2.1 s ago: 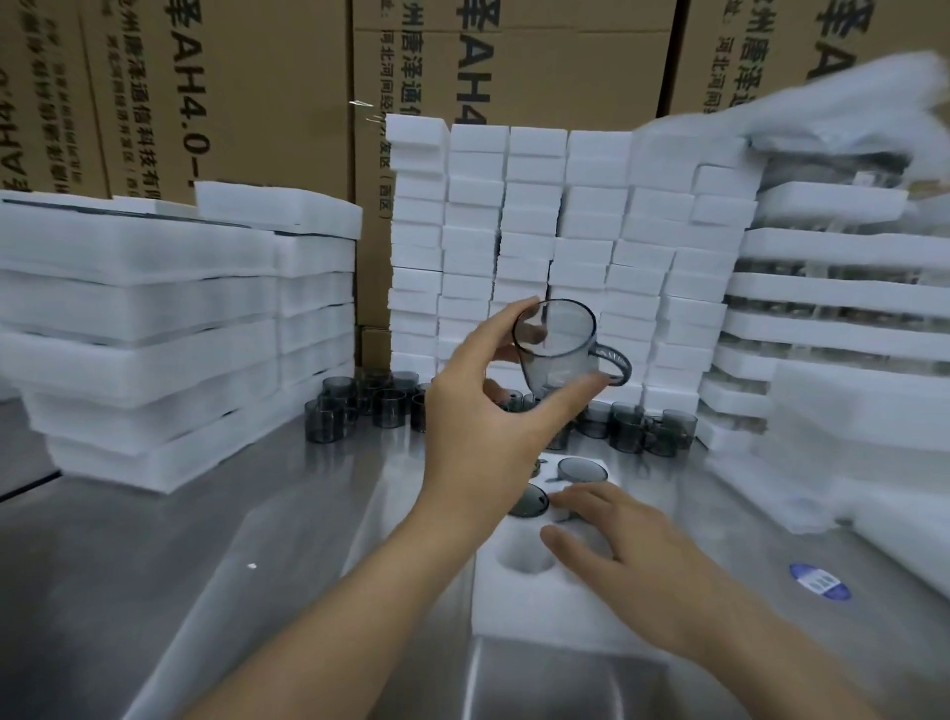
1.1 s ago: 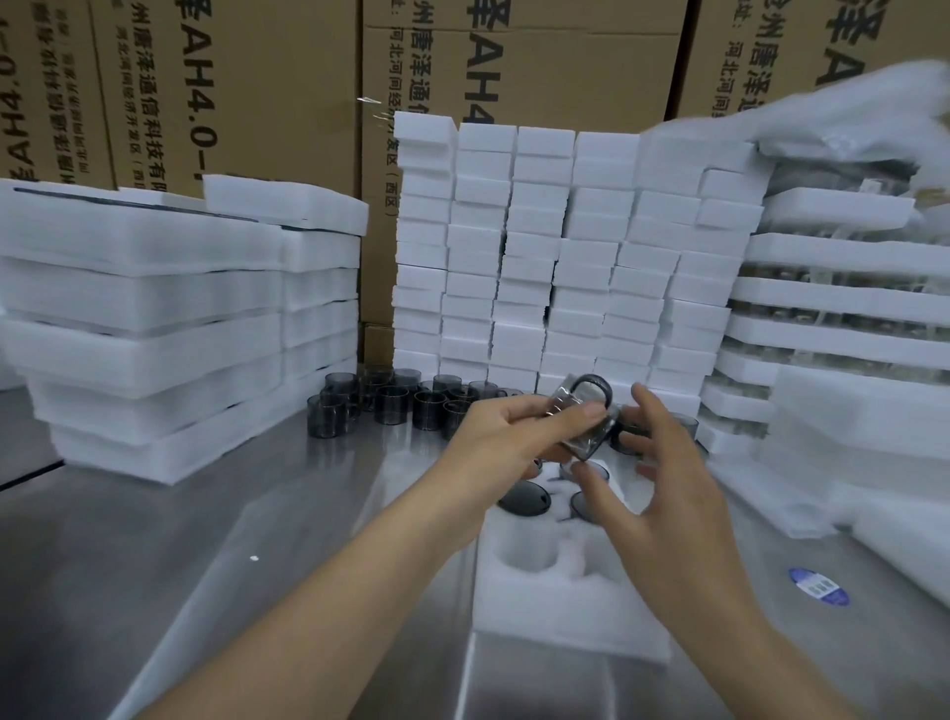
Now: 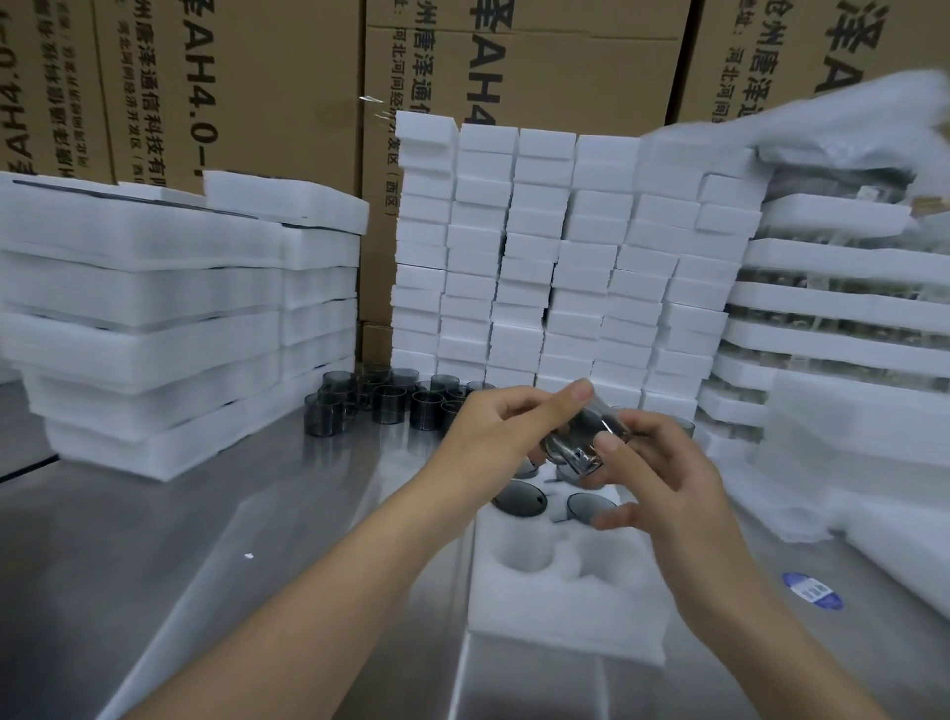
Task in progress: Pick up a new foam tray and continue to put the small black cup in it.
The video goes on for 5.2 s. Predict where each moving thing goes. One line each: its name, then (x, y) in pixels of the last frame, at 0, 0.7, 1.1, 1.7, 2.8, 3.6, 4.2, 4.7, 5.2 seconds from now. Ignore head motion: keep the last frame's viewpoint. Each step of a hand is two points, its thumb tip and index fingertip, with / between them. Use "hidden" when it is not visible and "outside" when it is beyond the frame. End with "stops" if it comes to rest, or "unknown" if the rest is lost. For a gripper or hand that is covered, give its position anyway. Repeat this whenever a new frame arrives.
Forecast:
smoky black glass cup: (585, 435) (578, 492) (566, 451) (575, 468) (525, 524) (534, 526) (529, 526) stops
smoky black glass cup: (324, 416) (324, 416) (324, 416) (324, 416) (324, 416) (324, 416) (324, 416) (318, 416) (352, 437)
left hand: (581, 382)/(583, 420) (589, 509)/(638, 449) (555, 465)/(583, 441) (589, 455)/(589, 428) (547, 550)/(523, 521) (566, 534)/(574, 509) (617, 493)/(616, 465) (348, 435)/(321, 402) (382, 445)/(340, 414)
right hand: (590, 439)/(601, 425) (586, 459)/(548, 495) (607, 427)/(552, 470) (609, 467)/(584, 476) (574, 530)/(592, 538) (591, 508)/(612, 532) (604, 517)/(613, 538) (607, 498)/(610, 526) (606, 503)/(609, 528)

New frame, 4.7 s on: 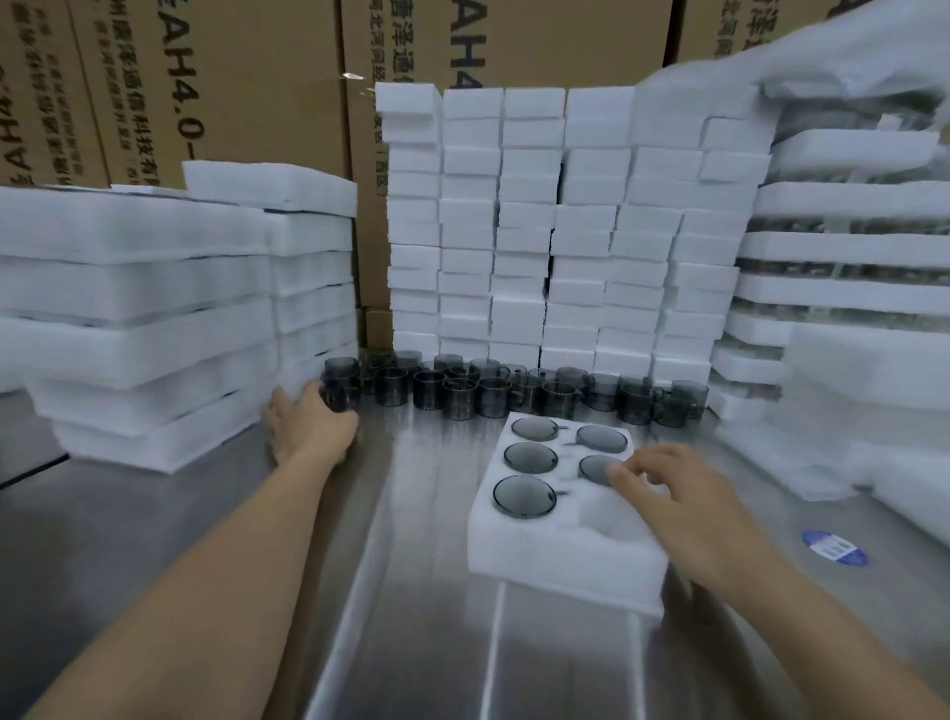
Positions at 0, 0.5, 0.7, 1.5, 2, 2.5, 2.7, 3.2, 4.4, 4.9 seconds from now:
smoky black glass cup: (315, 401) (348, 419) (404, 425) (502, 261) (497, 297) (583, 367) (604, 364) (595, 386) (611, 491) (612, 517)
left hand: (349, 419)/(321, 388) (384, 427)/(341, 399) (434, 448)/(405, 403) (546, 284)/(522, 271) (493, 271)/(545, 328) (618, 360)/(616, 385) (602, 335)/(607, 355) (598, 349)/(610, 369) (650, 520)/(616, 479) (639, 487)/(630, 453)
right hand: (609, 465)/(614, 493) (609, 470)/(613, 496) (607, 472)/(613, 497) (607, 471)/(613, 495) (608, 469)/(613, 496) (592, 423)/(640, 364) (637, 386)/(645, 367) (645, 383)/(602, 427) (630, 420)/(614, 465) (643, 438)/(637, 426)

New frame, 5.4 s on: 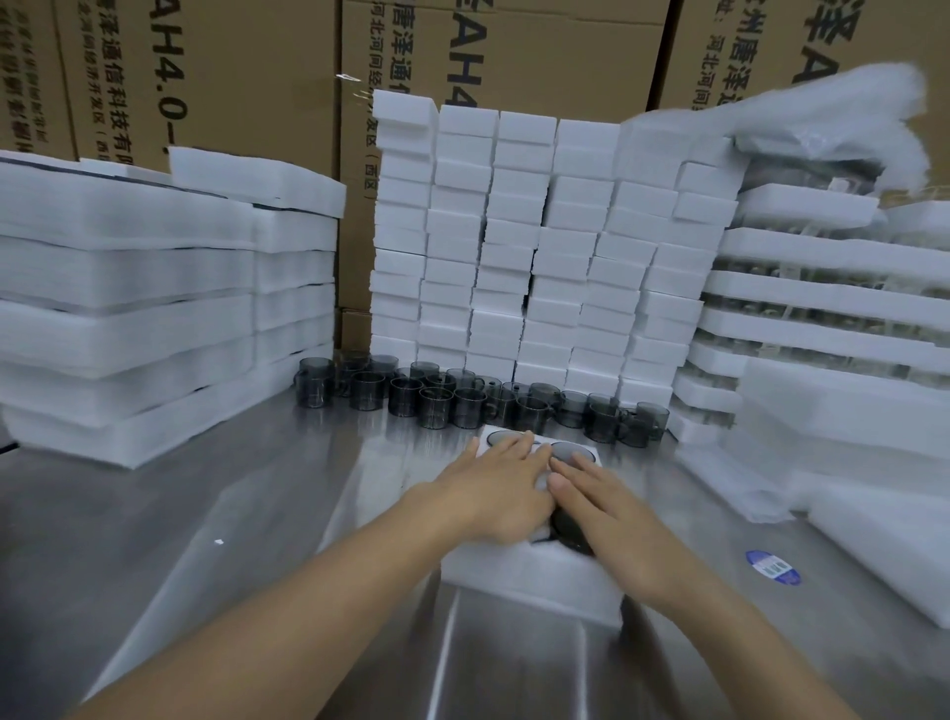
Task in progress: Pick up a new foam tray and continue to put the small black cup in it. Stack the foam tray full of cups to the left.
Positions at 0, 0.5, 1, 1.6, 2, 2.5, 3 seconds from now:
smoky black glass cup: hidden (507, 503) (520, 457) (310, 211) hidden hidden hidden
smoky black glass cup: (576, 533) (587, 529) (614, 506) (398, 267) hidden hidden hidden
white six-slot foam tray: (536, 527) (543, 518) (571, 477) (385, 251) (103, 107) (92, 130) (107, 133)
left hand: (548, 480)/(545, 438) (514, 430)/(516, 451) (530, 410)/(542, 436) (329, 200)/(306, 207) outside outside outside
right hand: (548, 483)/(542, 450) (580, 457)/(592, 451) (598, 440)/(585, 422) (611, 422)/(640, 389) (521, 524)/(541, 451) (522, 530)/(540, 453) (523, 532)/(540, 455)

